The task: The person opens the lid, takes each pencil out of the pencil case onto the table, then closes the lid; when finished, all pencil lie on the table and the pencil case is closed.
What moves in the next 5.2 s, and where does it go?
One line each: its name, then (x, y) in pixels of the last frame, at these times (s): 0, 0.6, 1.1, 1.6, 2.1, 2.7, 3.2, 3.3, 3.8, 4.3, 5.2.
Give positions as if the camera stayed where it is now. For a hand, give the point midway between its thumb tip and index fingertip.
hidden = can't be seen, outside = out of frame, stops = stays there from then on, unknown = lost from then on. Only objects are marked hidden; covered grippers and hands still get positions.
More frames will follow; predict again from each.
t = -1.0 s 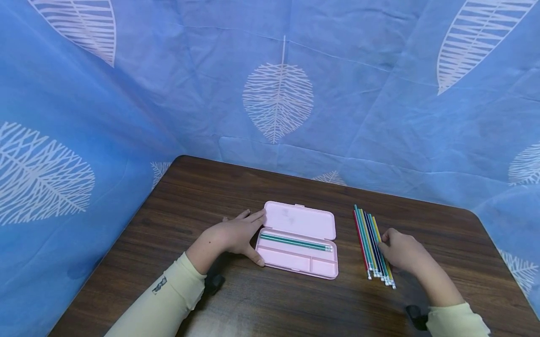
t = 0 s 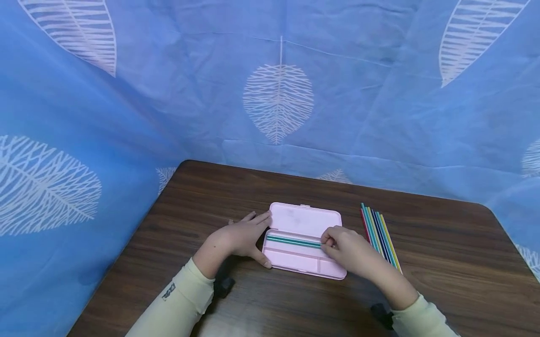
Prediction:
green striped pencil: (301, 244) (300, 246) (299, 246) (299, 244) (299, 244) (298, 245) (300, 245) (301, 243) (323, 244) (345, 250) (395, 249)
right hand: (327, 247) (315, 249) (314, 250) (309, 246) (310, 248) (311, 249) (305, 246) (307, 245) (328, 244) (346, 246) (399, 242)

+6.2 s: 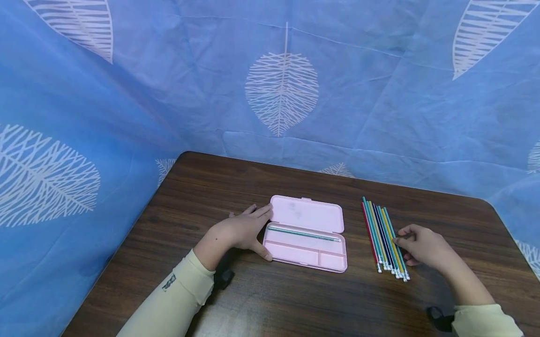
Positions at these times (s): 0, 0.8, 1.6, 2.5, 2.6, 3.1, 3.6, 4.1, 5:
green striped pencil: (304, 234) (304, 234) (302, 245) (301, 247) (301, 246) (307, 246) (315, 243) (329, 240) (382, 242)
right hand: (404, 238) (329, 238) (309, 248) (306, 249) (307, 248) (311, 248) (318, 243) (330, 236) (384, 237)

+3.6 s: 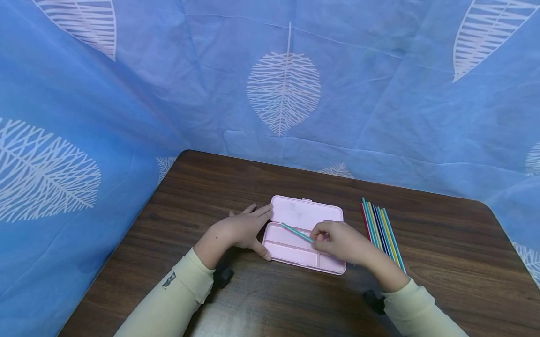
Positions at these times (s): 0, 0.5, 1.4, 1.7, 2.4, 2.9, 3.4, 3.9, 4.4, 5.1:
green striped pencil: (315, 242) (329, 240) (381, 242) (400, 244) stops
right hand: (318, 243) (330, 236) (383, 237) (404, 237) (407, 236) (381, 225) (349, 211) (347, 207) (350, 202) (353, 222)

